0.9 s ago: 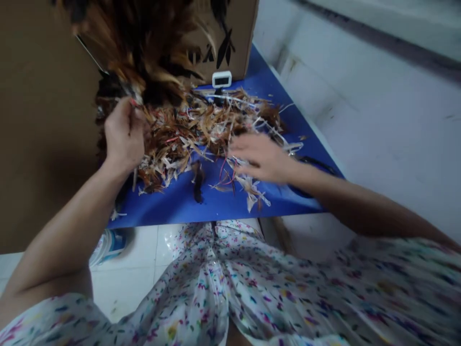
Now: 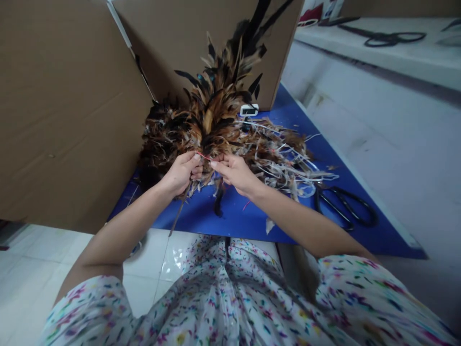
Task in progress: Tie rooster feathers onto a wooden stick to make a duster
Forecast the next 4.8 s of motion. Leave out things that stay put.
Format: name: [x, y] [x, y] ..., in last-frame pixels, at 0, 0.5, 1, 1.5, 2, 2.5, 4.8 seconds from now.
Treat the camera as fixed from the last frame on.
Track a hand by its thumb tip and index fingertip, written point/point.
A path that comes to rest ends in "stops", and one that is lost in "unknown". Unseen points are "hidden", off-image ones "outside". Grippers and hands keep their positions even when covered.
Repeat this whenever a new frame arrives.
feather duster on a wooden stick: [210, 117] [218, 119] [220, 128] [231, 146] [226, 150] [220, 148] [222, 130]
red string: [206, 158] [211, 162] [211, 163] [213, 174] [223, 176] [233, 155] [216, 165]
left hand: [208, 154]/[201, 161] [212, 156]/[206, 163] [212, 162]/[209, 169] [207, 169]/[210, 169] [196, 160]/[197, 157] [195, 152]/[202, 144] [217, 163]/[214, 170]
right hand: [207, 163]/[213, 164] [217, 164]/[211, 165] [218, 170]/[210, 171] [218, 181]/[216, 186] [248, 190]/[243, 194] [280, 151]/[265, 161] [216, 169]/[218, 173]

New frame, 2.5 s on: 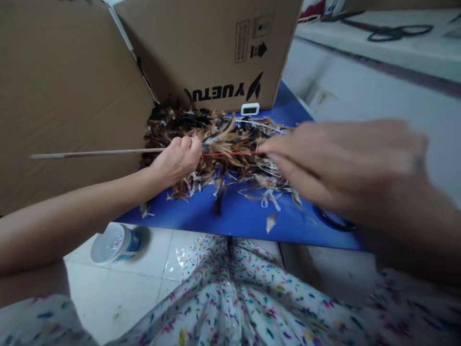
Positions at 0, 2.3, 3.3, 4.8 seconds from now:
feather duster on a wooden stick: [220, 147] [222, 129] [229, 130] [225, 154]
red string: [230, 154] [217, 164] [220, 165] [228, 181]
left hand: [195, 152]/[202, 143] [217, 162]/[214, 169] [215, 158]/[218, 164] [225, 174]/[224, 176]
right hand: [275, 149]/[263, 160] [217, 168]/[218, 172] [219, 167]/[217, 169] [227, 181]/[231, 183]

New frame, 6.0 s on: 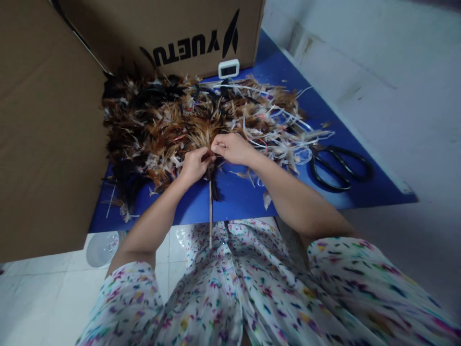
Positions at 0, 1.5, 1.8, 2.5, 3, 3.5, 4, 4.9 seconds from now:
red string: [212, 157] [209, 159] [208, 159] [209, 155] [209, 154] [209, 156] [205, 162] [207, 156]
left hand: [213, 158]/[212, 159] [211, 161]/[204, 158] [210, 158]/[206, 158] [209, 156]/[208, 157] [208, 155]/[207, 156] [208, 155]/[205, 155] [201, 156]/[201, 154] [204, 151]/[197, 154]
right hand: [215, 148]/[212, 152] [212, 156]/[211, 160] [214, 155]/[207, 153] [211, 156]/[208, 155] [211, 153]/[209, 155] [212, 154]/[211, 157] [216, 156]/[213, 160] [216, 157]/[213, 159]

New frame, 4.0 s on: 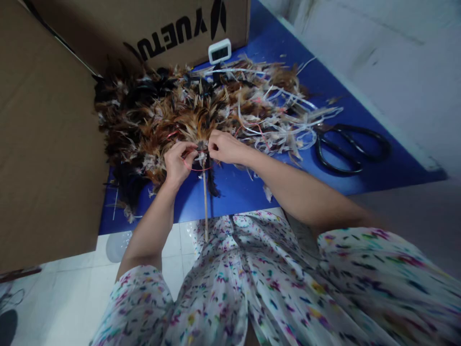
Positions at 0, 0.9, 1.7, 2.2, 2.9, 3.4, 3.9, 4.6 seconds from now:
red string: [201, 158] [203, 151] [212, 151] [219, 153] [221, 151] [207, 159] [202, 155] [202, 155]
left hand: [196, 152]/[197, 150] [198, 147]/[192, 150] [204, 156]/[206, 155] [201, 155]/[205, 155] [201, 154]/[198, 154] [202, 152]/[198, 153] [203, 149]/[188, 149] [198, 156]/[195, 153]
right hand: [212, 151]/[210, 154] [213, 151]/[209, 154] [210, 155]/[211, 158] [205, 149]/[204, 144] [215, 130]/[206, 132] [205, 152]/[200, 152] stops

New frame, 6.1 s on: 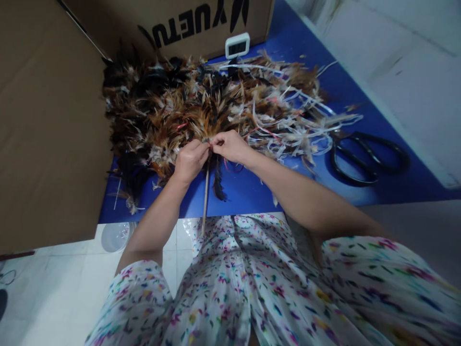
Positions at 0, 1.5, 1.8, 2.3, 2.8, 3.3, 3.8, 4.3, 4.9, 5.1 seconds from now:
red string: [221, 156] [219, 157] [221, 156] [221, 157] [219, 158] [221, 157] [221, 157] [224, 159] [229, 163] [229, 164]

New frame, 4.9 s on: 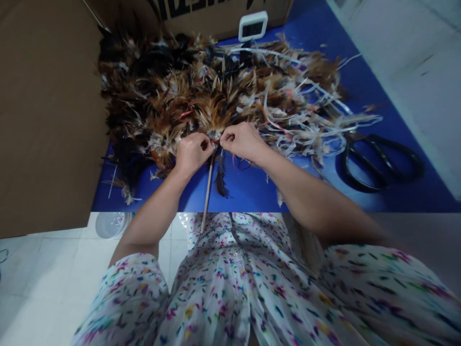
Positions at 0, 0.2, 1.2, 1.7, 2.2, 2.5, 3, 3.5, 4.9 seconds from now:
feather duster on a wooden stick: [215, 111] [216, 111] [214, 111] [215, 111] [215, 110] [215, 110] [216, 110] [216, 110] [207, 86]
red string: [233, 158] [233, 158] [230, 158] [230, 159] [231, 159] [232, 160] [233, 159] [233, 159] [210, 133]
left hand: [207, 144]/[209, 147] [207, 144]/[208, 147] [208, 145]/[209, 147] [210, 145]/[210, 144] [210, 145]/[211, 144] [210, 144]/[211, 144] [210, 144]/[211, 145] [207, 144]/[209, 146] [203, 124]/[202, 133]
right hand: [226, 142]/[220, 144] [227, 142]/[221, 145] [219, 139]/[215, 137] [220, 139]/[216, 138] [221, 139]/[216, 138] [222, 139]/[216, 139] [224, 145]/[219, 144] [227, 143]/[222, 147] [216, 137]/[208, 131]

